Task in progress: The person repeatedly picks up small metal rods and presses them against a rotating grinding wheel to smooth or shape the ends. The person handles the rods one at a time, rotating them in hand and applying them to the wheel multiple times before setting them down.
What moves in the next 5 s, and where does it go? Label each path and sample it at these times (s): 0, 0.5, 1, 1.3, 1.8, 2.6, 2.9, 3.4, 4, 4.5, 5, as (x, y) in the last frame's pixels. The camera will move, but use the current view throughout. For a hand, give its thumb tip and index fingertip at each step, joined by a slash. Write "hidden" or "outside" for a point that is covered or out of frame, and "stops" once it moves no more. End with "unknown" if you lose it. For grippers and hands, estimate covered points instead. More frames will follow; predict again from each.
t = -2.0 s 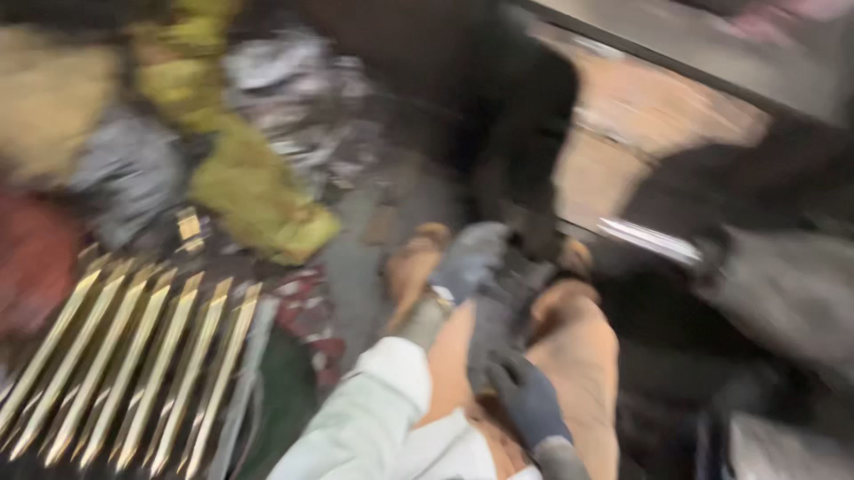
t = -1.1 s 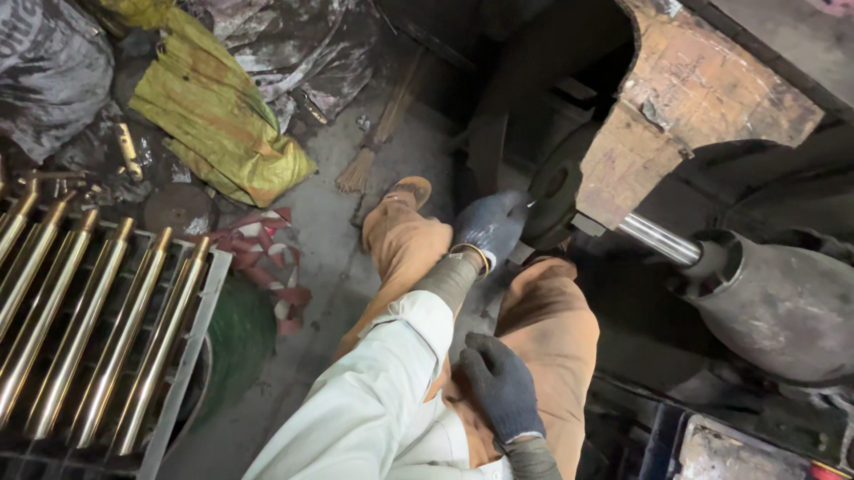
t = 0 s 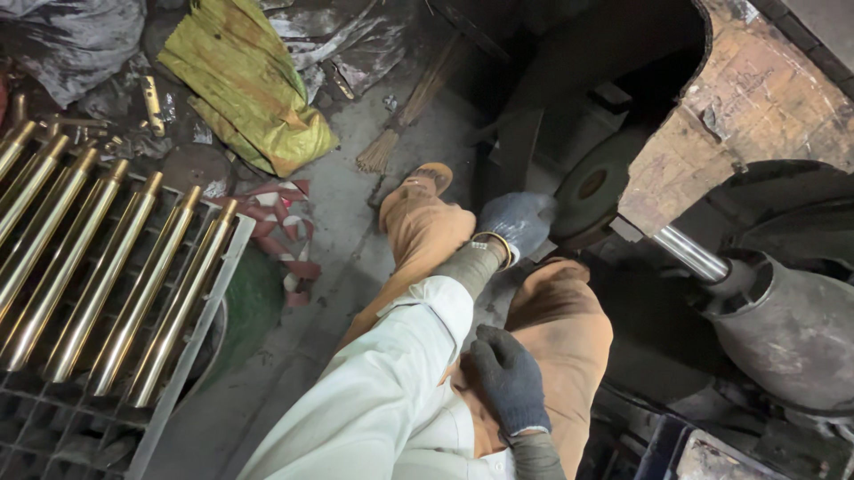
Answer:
left hand: (549, 211)/(551, 207) (542, 218)/(545, 215) (519, 219)/(520, 220) (540, 198)/(547, 194) (544, 206)/(554, 199) (549, 215)/(550, 214) (549, 217)/(548, 216) (549, 223)/(551, 218) (543, 232)/(548, 230) (514, 234)/(514, 234) (543, 204)/(547, 199)

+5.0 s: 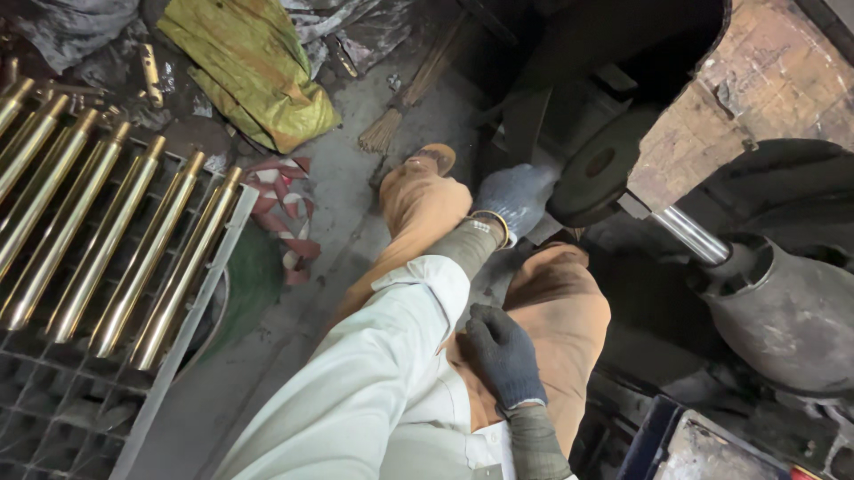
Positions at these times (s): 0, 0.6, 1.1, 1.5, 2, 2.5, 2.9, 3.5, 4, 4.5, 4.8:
left hand: (546, 187)/(551, 183) (549, 196)/(548, 197) (540, 207)/(540, 208) (523, 224)/(525, 224) (531, 202)/(533, 205) (531, 202)/(534, 203) (545, 199)/(540, 201) (536, 194)/(536, 184) (524, 198)/(522, 204) (528, 241)/(529, 235) (535, 241)/(537, 234)

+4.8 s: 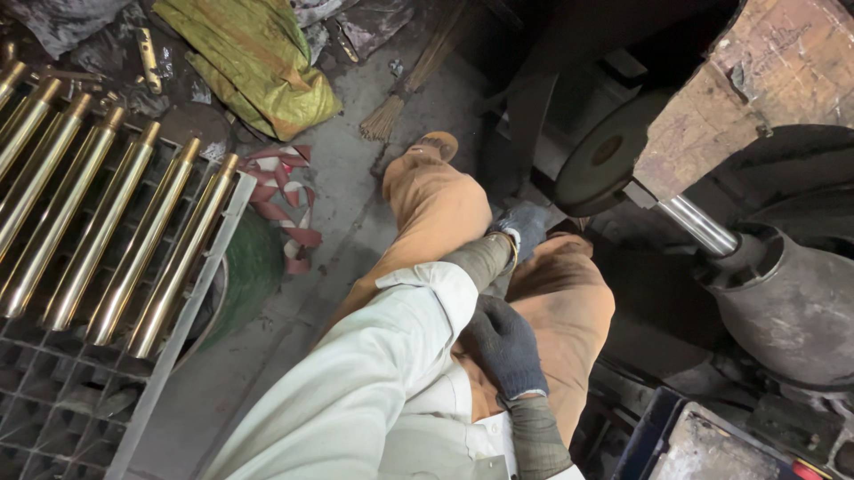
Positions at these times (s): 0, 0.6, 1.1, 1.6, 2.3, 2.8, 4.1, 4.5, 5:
left hand: (541, 233)/(543, 226) (544, 221)/(552, 214) (551, 220)/(560, 216) (545, 211)/(545, 213) (544, 188)/(547, 201) (521, 192)/(521, 207) (552, 195)/(549, 193) stops

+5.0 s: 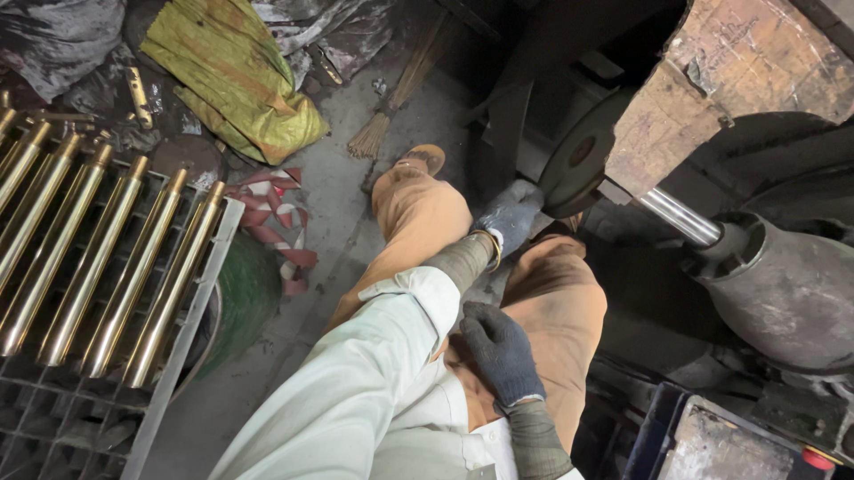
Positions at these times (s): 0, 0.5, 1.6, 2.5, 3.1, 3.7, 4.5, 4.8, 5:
left hand: (537, 197)/(537, 194) (539, 194)/(540, 193) (530, 209)/(529, 205) (518, 211)/(518, 221) (524, 222)/(528, 224) (527, 221)/(530, 230) (528, 241)/(532, 230) (525, 255)/(532, 228) (528, 243)/(531, 232)

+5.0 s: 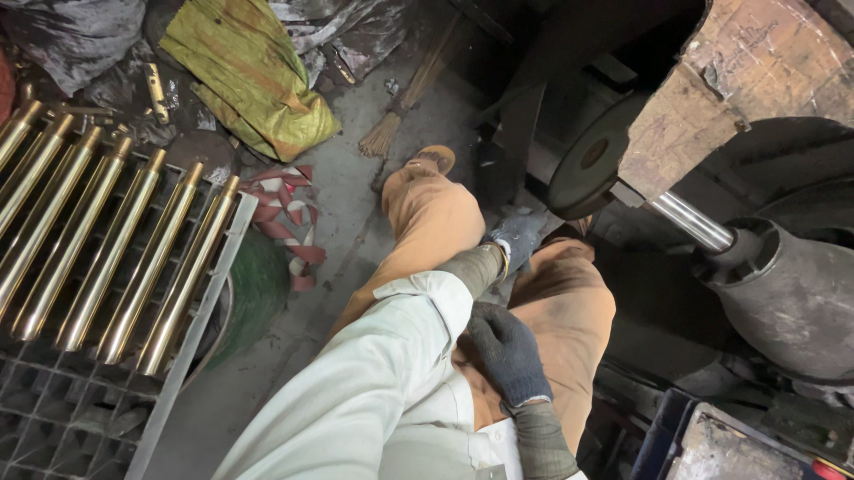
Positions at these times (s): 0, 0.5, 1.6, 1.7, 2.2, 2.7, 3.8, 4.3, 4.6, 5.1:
left hand: (535, 243)/(538, 232) (534, 234)/(539, 226) (535, 244)/(544, 223) (541, 232)/(545, 220) (536, 226)/(541, 217) (534, 222)/(536, 221) (526, 228)/(531, 227) (530, 223)/(534, 220) (543, 232)/(550, 224) (504, 259)/(513, 277)

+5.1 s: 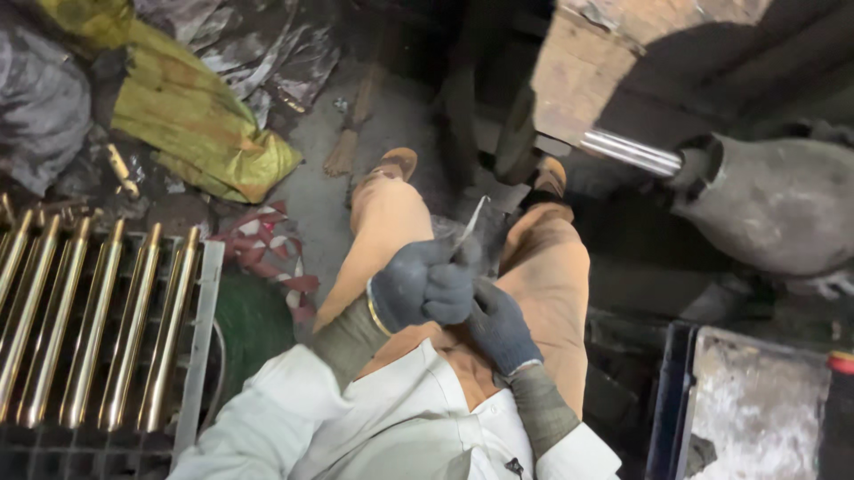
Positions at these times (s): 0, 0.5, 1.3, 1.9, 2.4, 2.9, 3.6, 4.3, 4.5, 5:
small thin metal rod: (471, 225) (487, 234) (523, 253) (529, 258) (533, 262) (537, 262) (552, 256) (540, 182) (535, 181) (523, 183)
left hand: (454, 242)/(461, 258) (472, 249)/(475, 259) (498, 265)/(503, 282) (512, 225)/(499, 188) (541, 211)/(489, 149) (555, 198)/(504, 131) (509, 216)/(487, 157) (480, 217)/(465, 159) (484, 225)/(473, 164) (486, 226)/(474, 165)
right hand: (460, 298)/(457, 289) (498, 286)/(485, 274) (519, 276)/(503, 275) (540, 275)/(520, 263) (534, 279)/(516, 273) (528, 283)/(512, 277) (549, 270)/(538, 270) (532, 206)/(518, 198) (531, 205)/(514, 198) (524, 203)/(506, 194)

